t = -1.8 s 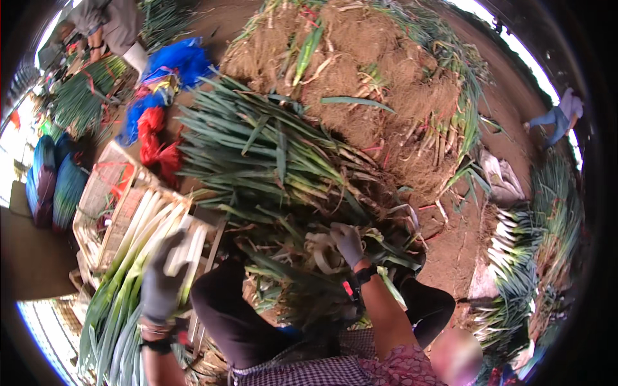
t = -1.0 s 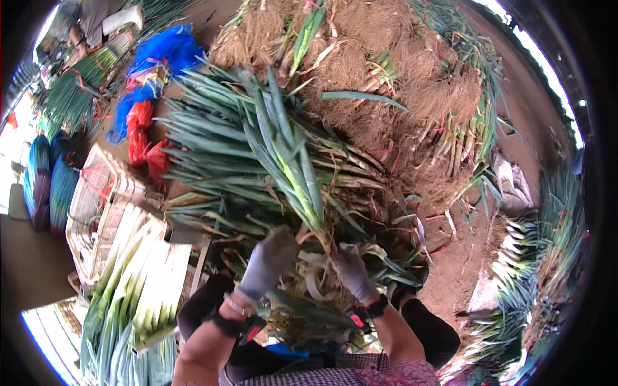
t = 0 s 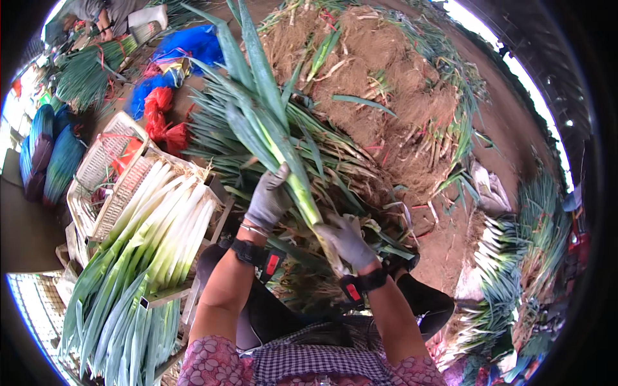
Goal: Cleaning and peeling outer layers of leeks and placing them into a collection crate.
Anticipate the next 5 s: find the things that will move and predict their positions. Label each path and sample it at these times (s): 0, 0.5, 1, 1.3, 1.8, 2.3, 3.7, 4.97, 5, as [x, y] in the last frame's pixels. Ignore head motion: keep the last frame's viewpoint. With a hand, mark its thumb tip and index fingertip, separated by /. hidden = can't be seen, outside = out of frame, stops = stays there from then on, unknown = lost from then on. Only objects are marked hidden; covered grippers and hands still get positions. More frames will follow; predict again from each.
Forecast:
thick green leek: [289, 166] [284, 158] [262, 160] [269, 158] [289, 166] [289, 142] [271, 154] [281, 159] [281, 162]
slender green leek: hidden hidden hidden hidden hidden hidden [324, 173] [304, 159] [304, 162]
left hand: [277, 164]/[290, 157] [293, 170]/[299, 170] [271, 160]/[276, 159] [293, 172]/[297, 173] [303, 176]/[300, 181] [313, 158]/[311, 157] [289, 162]/[293, 172] [302, 169]/[302, 166] [304, 170]/[303, 167]
right hand: [315, 230]/[316, 210] [305, 194]/[302, 183] [328, 248]/[337, 224] [308, 241]/[308, 232] [339, 276]/[339, 273] [321, 228]/[324, 210] [337, 211]/[339, 207] [321, 210]/[325, 204] [325, 217]/[329, 211]

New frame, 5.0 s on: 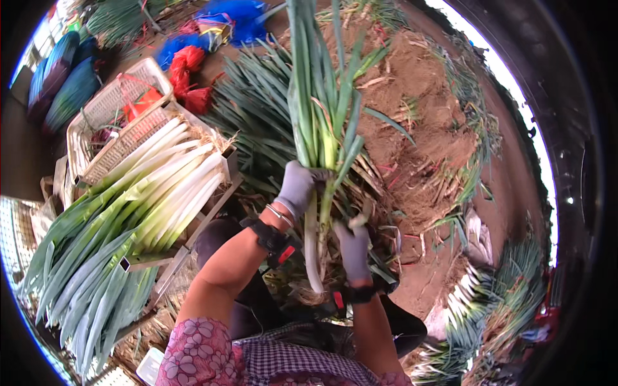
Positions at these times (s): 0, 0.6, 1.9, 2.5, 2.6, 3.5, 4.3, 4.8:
thick green leek: [306, 156] [309, 157] [304, 161] [298, 159] [298, 154] [303, 161] [319, 155] [260, 143]
slender green leek: [329, 162] [332, 161] [329, 171] [322, 168] [322, 163] [319, 162] [334, 156] [270, 149]
left hand: [328, 170]/[326, 167] [328, 168]/[328, 170] [324, 171]/[324, 175] [313, 170]/[312, 177] [313, 165]/[312, 174] [318, 177]/[317, 177] [336, 164]/[342, 165] [278, 157]/[277, 158]
right hand: [332, 221]/[336, 216] [326, 183]/[333, 176] [324, 193]/[324, 180] [321, 208]/[333, 197] [316, 211]/[325, 203] [319, 262]/[322, 258] [356, 290]/[354, 296] [380, 321]/[377, 319]

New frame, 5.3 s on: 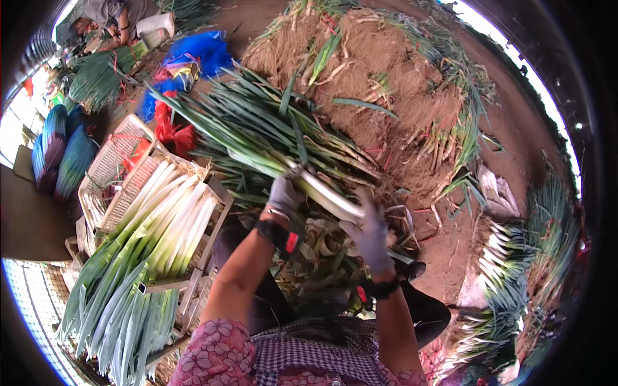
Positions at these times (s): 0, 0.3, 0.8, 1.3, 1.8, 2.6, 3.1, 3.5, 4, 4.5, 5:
thick green leek: [270, 170] [273, 166] [233, 142] [367, 184] [444, 210] [79, 166] hidden [81, 243] [134, 243] hidden hidden
slender green leek: [280, 162] [287, 160] [250, 140] [376, 177] [453, 215] [87, 146] hidden [83, 233] [136, 236] hidden hidden
left hand: [294, 163]/[303, 162] [290, 163]/[295, 161] [250, 133]/[256, 134] [366, 167]/[378, 167] [430, 224]/[422, 187] [112, 165]/[112, 139] unknown
right hand: [350, 215]/[361, 194] [373, 276]/[374, 258] [402, 320]/[403, 301] [412, 198]/[404, 184] [502, 169]/[486, 133] [220, 206]/[227, 163] [373, 215]/[379, 205] [299, 234]/[299, 222] [296, 255]/[296, 246] [314, 220]/[313, 218] [334, 196]/[340, 183]

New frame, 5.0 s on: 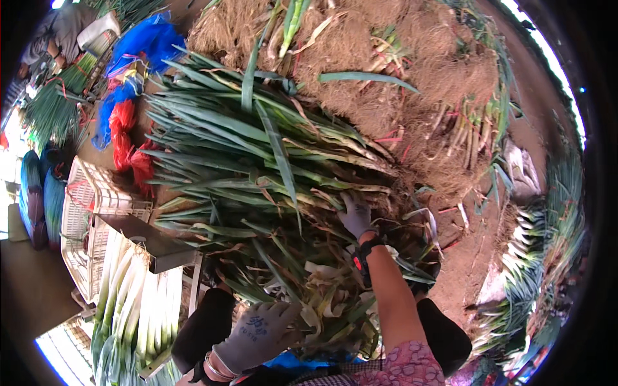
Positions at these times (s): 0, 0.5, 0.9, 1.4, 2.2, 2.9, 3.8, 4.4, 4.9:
leek with broken leaf: hidden [309, 176] [273, 228] [226, 272] [152, 273] [174, 254] [195, 287] [186, 287] [148, 286]
left hand: [295, 333]/[296, 307] [298, 337]/[298, 312] [280, 304]/[272, 285] [238, 305]/[260, 274] [138, 289]/[156, 266] [165, 274]/[167, 262] [177, 319]/[188, 298] [175, 330]/[201, 313] [132, 312]/[154, 294]
right hand: [334, 211]/[340, 191] [332, 195]/[336, 179] [306, 270]/[312, 259] [261, 326]/[265, 308] [340, 319]/[347, 304] [281, 347]/[285, 342] [241, 338]/[244, 328] [256, 336]/[254, 331] [333, 316]/[335, 305]

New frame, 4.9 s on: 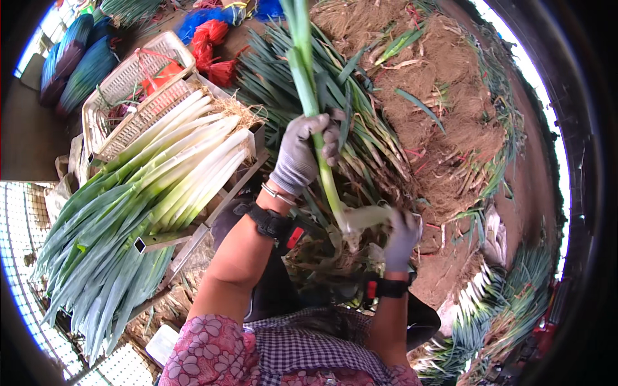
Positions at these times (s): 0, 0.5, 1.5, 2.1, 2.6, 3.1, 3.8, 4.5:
leek with broken leaf: [313, 116] [312, 127] [306, 127] [322, 132] [310, 132] [312, 119] [303, 114] [345, 143]
long green leek: hidden hidden hidden hidden hidden [401, 94] [378, 93] [418, 154]
left hand: [316, 114]/[337, 115] [334, 122]/[343, 128] [323, 129]/[328, 134] [339, 131]/[345, 138] [323, 136]/[322, 143] [333, 133]/[337, 129] [318, 130]/[316, 136] [359, 153]/[357, 162]
right hand: [391, 207]/[387, 208] [334, 216]/[338, 209] [336, 255]/[331, 256] [373, 245]/[376, 231] [367, 302]/[365, 284] [400, 189]/[399, 186] [383, 149]/[389, 148] [365, 216]/[368, 207]

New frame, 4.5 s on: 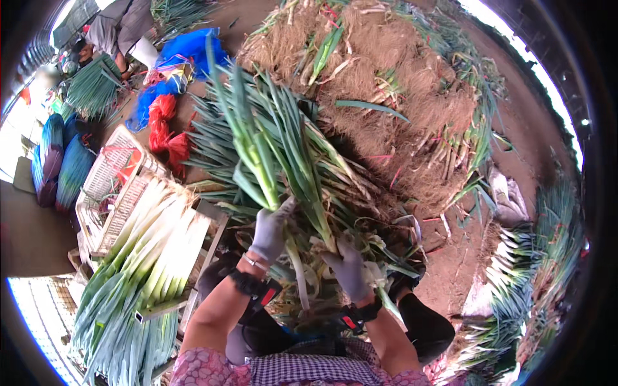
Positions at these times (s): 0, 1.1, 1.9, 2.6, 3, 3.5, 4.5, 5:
leek with broken leaf: [270, 193] [249, 208] [214, 199] [236, 209] [234, 213] [216, 213] [231, 178] [238, 189]
long green leek: [309, 198] [257, 222] [222, 194] [219, 221] [232, 212] [224, 199] [229, 192] [241, 191]
left hand: [285, 199]/[292, 206] [261, 216]/[274, 217] [224, 192]/[231, 194] [250, 208]/[257, 211] [245, 218]/[256, 221] [222, 208]/[233, 211] [245, 180]/[248, 182] [246, 180]/[254, 178]
right hand: [321, 254]/[323, 243] [303, 263]/[302, 246] [309, 286]/[311, 280] [278, 253]/[289, 241] [291, 266]/[289, 274] [290, 282]/[289, 284] [352, 325]/[359, 312] [336, 304]/[337, 289]

